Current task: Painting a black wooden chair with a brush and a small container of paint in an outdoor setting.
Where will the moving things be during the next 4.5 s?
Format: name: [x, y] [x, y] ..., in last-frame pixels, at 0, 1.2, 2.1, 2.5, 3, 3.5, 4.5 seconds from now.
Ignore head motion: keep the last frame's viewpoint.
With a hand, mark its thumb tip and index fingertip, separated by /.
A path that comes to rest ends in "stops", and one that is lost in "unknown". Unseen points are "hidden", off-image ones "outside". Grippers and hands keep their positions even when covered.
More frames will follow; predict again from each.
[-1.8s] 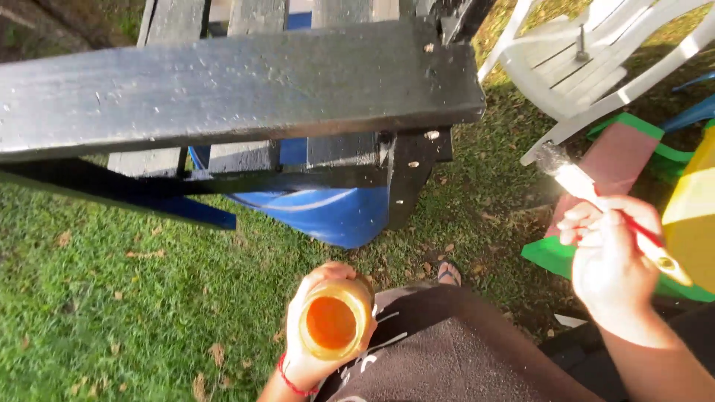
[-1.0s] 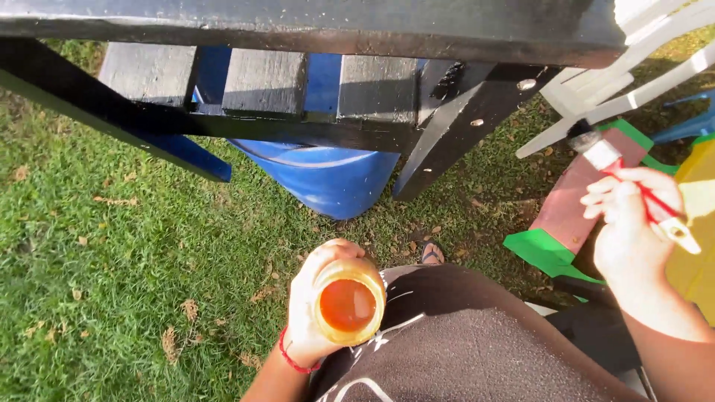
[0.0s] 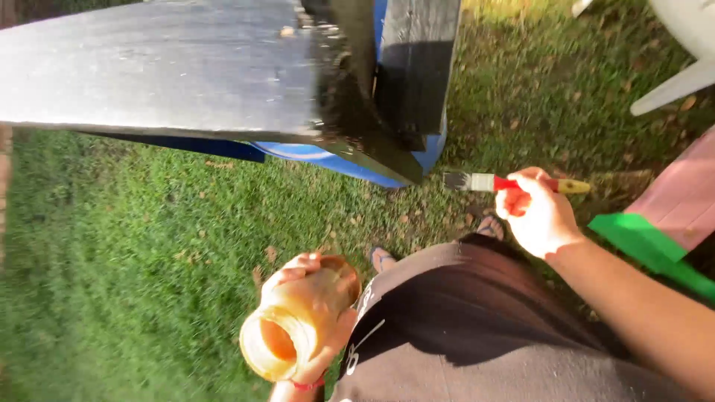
glass jar of amber varnish: [299, 316] [272, 310] [255, 298] [390, 290] [678, 216] [652, 212] outside
red-handled paintbrush: [509, 183] [444, 191] [479, 197] [572, 212] [656, 131] [606, 139] outside
left hand: [351, 311]/[306, 275] [321, 314]/[280, 267] [297, 305]/[269, 255] [399, 332]/[414, 239] outside [683, 267]/[669, 154] [382, 295]/[372, 262]
right hand: [518, 181]/[522, 183] [442, 201]/[439, 195] [475, 198]/[471, 198] [579, 225]/[573, 210] [712, 145]/[680, 130] [675, 143]/[652, 131] outside

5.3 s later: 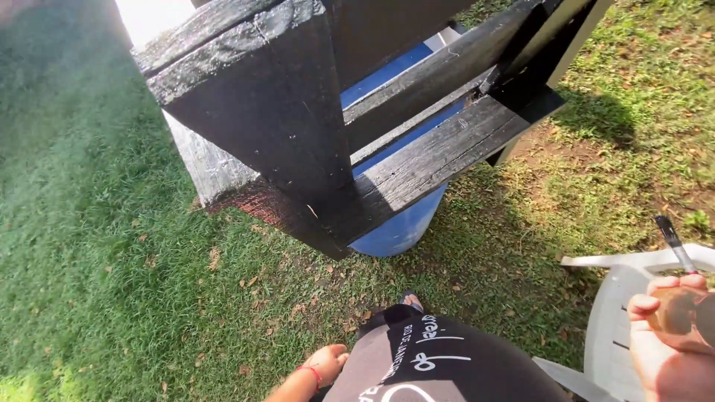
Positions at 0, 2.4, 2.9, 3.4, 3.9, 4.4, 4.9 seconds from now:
glass jar of amber varnish: [684, 317] hidden hidden [696, 180] [696, 221] [690, 264] [699, 276]
red-handled paintbrush: [687, 266] hidden hidden [631, 134] [637, 193] [660, 218] [672, 231]
left hand: [347, 356]/[346, 349] outside/[714, 180] [654, 288]/[644, 275] [626, 285]/[620, 277] [510, 321]/[503, 333] [590, 348]/[603, 356] [601, 370]/[588, 378]

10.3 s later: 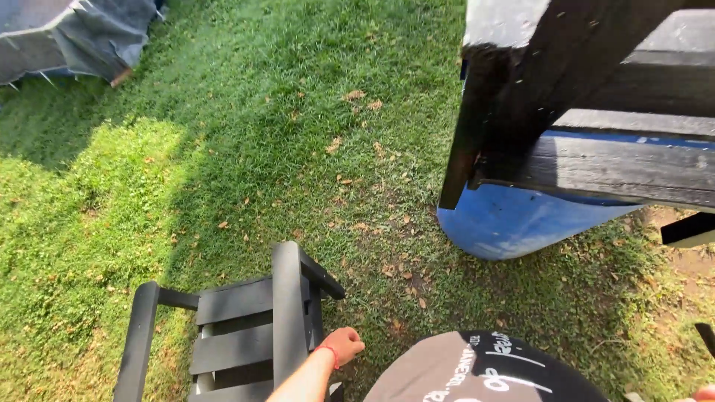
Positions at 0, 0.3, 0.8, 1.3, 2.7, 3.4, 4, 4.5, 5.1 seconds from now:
glass jar of amber varnish: hidden outside hidden hidden outside outside [647, 325] [566, 280] [573, 264]
red-handled paintbrush: hidden [664, 332] [652, 316] [642, 303] [692, 270] outside outside outside outside
left hand: [361, 345]/[356, 351] [356, 347]/[354, 350] [353, 362]/[352, 363] [353, 360]/[352, 362] outside outside [692, 341]/[651, 283] [601, 306]/[585, 254] [587, 296]/[576, 233]

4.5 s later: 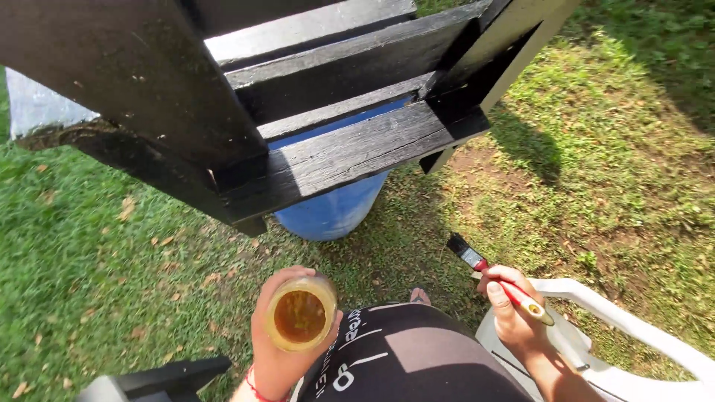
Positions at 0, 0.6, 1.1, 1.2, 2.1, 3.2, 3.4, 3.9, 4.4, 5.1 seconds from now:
glass jar of amber varnish: [302, 312] [299, 294] [286, 297] [289, 294] [300, 287] [395, 248] [408, 251] [430, 253] [383, 261] [228, 286]
red-handled paintbrush: [495, 278] [485, 287] [454, 293] [455, 295] [474, 297] [471, 166] [465, 167] [469, 164] [466, 148] [304, 72]
left hand: [340, 315]/[306, 276] [320, 319]/[288, 262] [308, 322]/[272, 265] [312, 324]/[277, 263] [334, 313]/[300, 250] [433, 232]/[385, 217] [449, 232]/[397, 220] [463, 229]/[402, 227] [419, 243]/[354, 231] [275, 264]/[218, 241]
right hand: [493, 285]/[487, 273] [483, 293]/[479, 277] [449, 299]/[444, 285] [446, 301]/[440, 286] [471, 304]/[464, 293] [490, 174]/[472, 167] [487, 175]/[467, 168] [484, 165]/[471, 163] [492, 145]/[466, 158] [267, 38]/[287, 127]

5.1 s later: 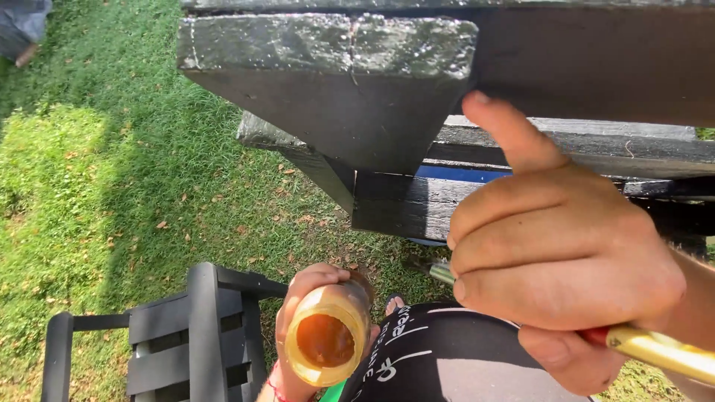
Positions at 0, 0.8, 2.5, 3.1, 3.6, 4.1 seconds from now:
glass jar of amber varnish: [328, 327] [320, 317] [398, 337] [469, 373] outside outside
red-handled paintbrush: [553, 318] [537, 290] [629, 294] [673, 297] [613, 293] [625, 283]
left hand: [375, 328]/[338, 278] [369, 321]/[331, 271] [443, 342]/[407, 291] [516, 373]/[480, 333] outside/[507, 386] outside/[517, 398]
right hand: [550, 333]/[479, 304] [549, 291]/[463, 295] [666, 333]/[649, 309] [704, 327]/[696, 311] [641, 314]/[619, 298] [647, 305]/[648, 286]

